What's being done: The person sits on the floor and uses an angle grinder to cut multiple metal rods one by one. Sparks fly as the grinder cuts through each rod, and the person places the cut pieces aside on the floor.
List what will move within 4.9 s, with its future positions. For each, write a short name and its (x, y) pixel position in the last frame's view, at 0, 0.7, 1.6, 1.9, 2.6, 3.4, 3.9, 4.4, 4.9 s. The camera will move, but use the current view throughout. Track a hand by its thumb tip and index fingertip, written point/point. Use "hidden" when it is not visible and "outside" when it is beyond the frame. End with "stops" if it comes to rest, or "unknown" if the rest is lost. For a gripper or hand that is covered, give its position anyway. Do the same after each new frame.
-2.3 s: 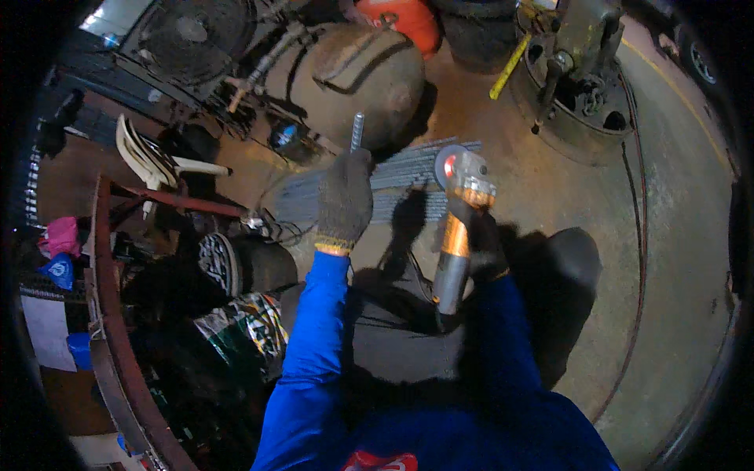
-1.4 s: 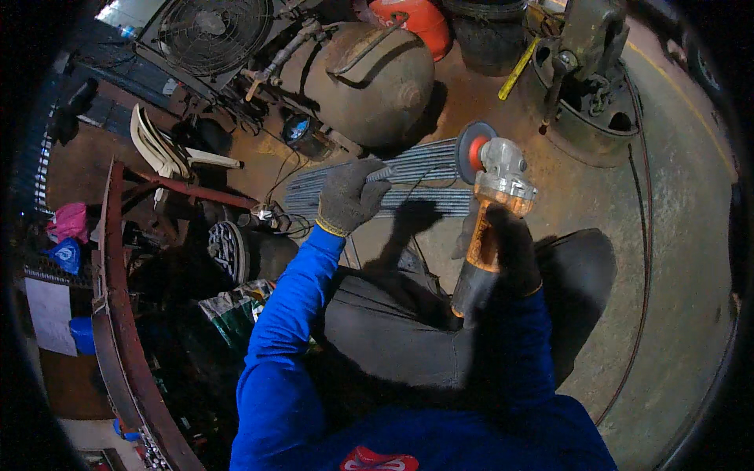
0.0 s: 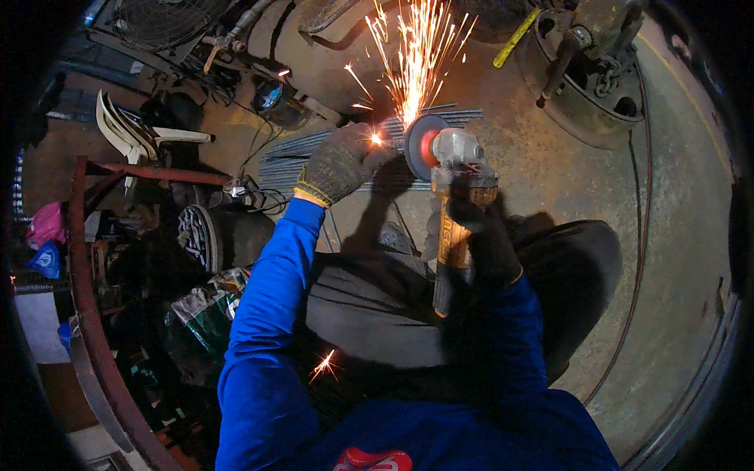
orange angle grinder: (457, 206) (460, 206) (452, 210) (460, 207) (456, 208) (458, 207) (459, 205) (507, 195) (519, 206)
ribbed steel rod: (371, 148) (376, 143) (375, 146) (380, 144) (378, 144) (381, 145) (381, 143) (391, 97) (447, 136)
left hand: (387, 154)/(383, 134) (385, 154)/(376, 135) (389, 158)/(381, 139) (390, 156)/(381, 135) (384, 153)/(382, 133) (388, 152)/(391, 134) (378, 145)/(386, 132) (398, 103)/(394, 75) (458, 148)/(456, 123)
right hand: (454, 205)/(445, 192) (455, 200)/(448, 187) (448, 200)/(439, 186) (457, 198)/(449, 189) (449, 202)/(441, 192) (453, 207)/(446, 191) (455, 199)/(447, 186) (505, 198)/(495, 180) (511, 206)/(511, 182)

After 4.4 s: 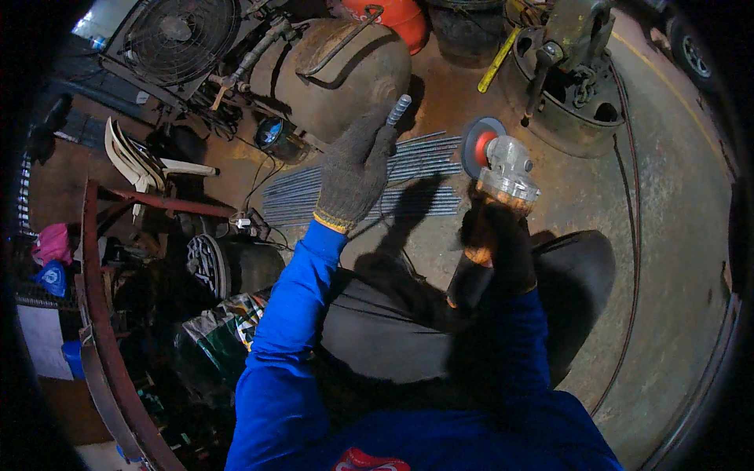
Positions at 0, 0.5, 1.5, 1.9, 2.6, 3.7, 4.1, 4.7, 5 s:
orange angle grinder: (492, 208) (503, 216) (503, 222) (502, 221) (501, 217) (511, 207) stops
ribbed steel rod: (385, 130) (435, 161) (443, 160) (445, 159) (418, 162) (174, 244) (76, 201) (158, 204) (171, 226)
left hand: (391, 134)/(387, 110) (446, 171)/(442, 149) (448, 170)/(446, 159) (446, 158)/(449, 152) (430, 159)/(430, 160) (125, 182)/(133, 161) (71, 211)/(99, 168) (178, 194)/(171, 184) (188, 202)/(176, 190)
right hand: (490, 210)/(480, 197) (496, 217)/(495, 196) (498, 214)/(483, 204) (497, 211)/(483, 204) (500, 211)/(490, 203) (518, 196)/(503, 190) (513, 198)/(498, 193) stops

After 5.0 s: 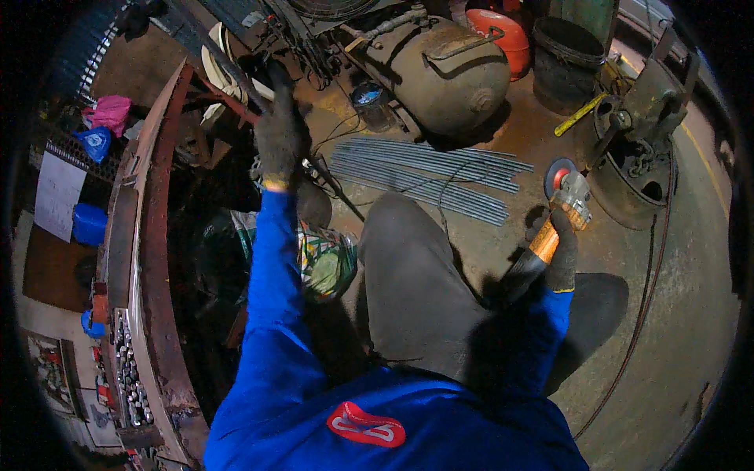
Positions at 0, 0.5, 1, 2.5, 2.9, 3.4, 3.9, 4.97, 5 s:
orange angle grinder: (554, 226) (554, 226) (549, 219) (527, 221) (525, 220) (519, 219) stops
ribbed steel rod: (273, 120) (362, 233) (360, 154) (471, 195) (473, 199) (469, 200) (466, 201) stops
left hand: (300, 108)/(293, 93) (365, 266)/(361, 251) (372, 160)/(378, 138) (490, 192)/(474, 186) (494, 195)/(482, 192) (487, 190)/(482, 193) (481, 191)/(484, 182) (470, 193)/(476, 185) (468, 194)/(474, 187)
right hand: (558, 212)/(549, 208) (555, 216)/(548, 212) (545, 212)/(539, 205) (519, 218)/(514, 212) (524, 207)/(520, 197) (517, 207)/(513, 197) stops

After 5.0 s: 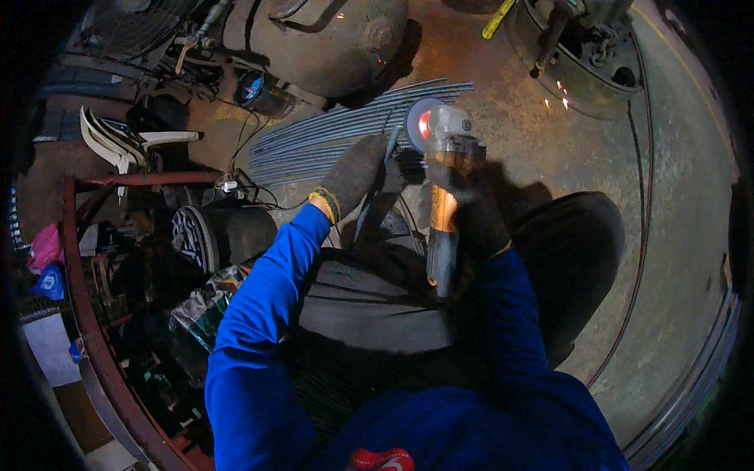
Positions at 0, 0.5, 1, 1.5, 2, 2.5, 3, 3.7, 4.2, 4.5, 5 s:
orange angle grinder: (447, 186) (441, 188) (443, 189) (446, 190) (444, 191) (451, 187) (443, 190) (444, 192) (445, 192) (445, 192) (486, 169)
ribbed steel rod: (378, 177) (376, 183) (379, 183) (379, 182) (375, 181) (374, 189) (375, 192) (375, 185) (373, 187) (365, 185) (254, 140)
left hand: (380, 164)/(384, 152) (377, 164)/(384, 150) (381, 160)/(387, 141) (387, 169)/(391, 141) (378, 163)/(384, 137) (390, 169)/(389, 158) (373, 178)/(393, 155) (379, 177)/(390, 154) (381, 170)/(389, 149) (374, 175)/(378, 155) (276, 120)/(281, 77)

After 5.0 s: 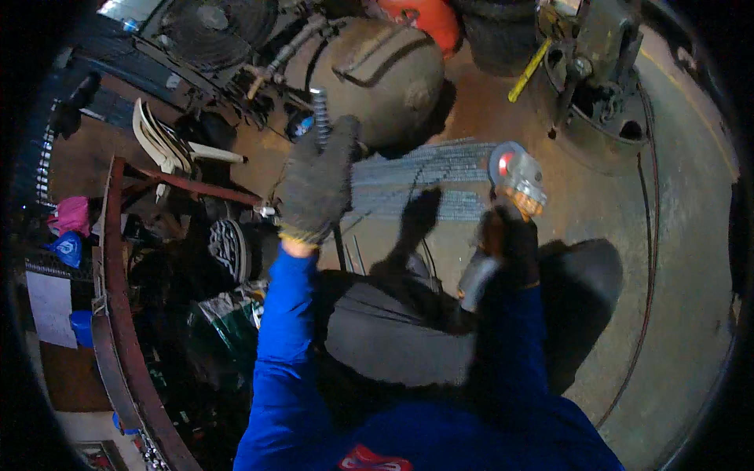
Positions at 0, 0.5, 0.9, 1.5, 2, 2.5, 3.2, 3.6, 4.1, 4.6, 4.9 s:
orange angle grinder: (503, 218) (501, 217) (495, 226) (481, 225) (481, 222) (481, 220) (479, 220) (474, 221) (476, 225) (477, 230) (476, 232)
ribbed steel rod: (328, 165) (371, 161) (405, 163) (413, 165) (413, 164) (415, 167) (414, 171) (402, 177) stops
left hand: (347, 153)/(355, 122) (388, 162)/(387, 144) (420, 166)/(412, 157) (427, 172)/(417, 154) (431, 171)/(413, 150) (426, 173)/(423, 155) (416, 167)/(421, 162) (398, 177)/(408, 159) (391, 177)/(404, 155) (393, 177)/(409, 158) (398, 182)/(408, 159)
right hand: (498, 213)/(490, 207) (498, 213)/(491, 203) (487, 228)/(482, 220) (471, 234)/(470, 211) (467, 232)/(465, 209) (467, 228)/(462, 219) (468, 227)/(464, 216) (463, 225)/(462, 215) (467, 237)/(457, 225) (471, 238)/(461, 217) (466, 232)/(458, 214)

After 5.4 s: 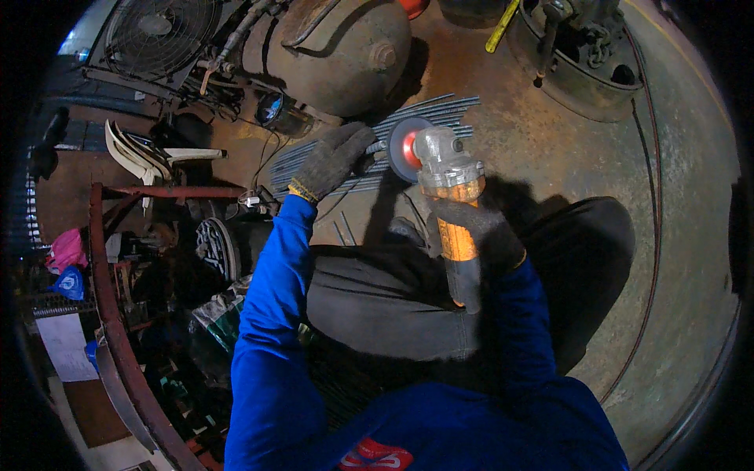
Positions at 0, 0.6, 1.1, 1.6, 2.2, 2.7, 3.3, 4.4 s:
orange angle grinder: (452, 205) (458, 204) (489, 195) (533, 188) (524, 198) (538, 200) (534, 194) (519, 191)
ribbed steel rod: (364, 151) (368, 151) (212, 127) (335, 235) (373, 271) hidden hidden hidden
left hand: (358, 154)/(372, 132) (360, 153)/(372, 136) (221, 82)/(212, 69) (309, 169)/(305, 164) (387, 288)/(369, 287) (406, 195)/(397, 186) (399, 192)/(399, 187) (331, 161)/(328, 159)
right hand: (439, 205)/(431, 186) (441, 201)/(434, 186) (492, 179)/(478, 162) (530, 164)/(513, 160) (523, 175)/(511, 178) (538, 184)/(526, 182) (529, 187)/(525, 176) (514, 177)/(508, 160)

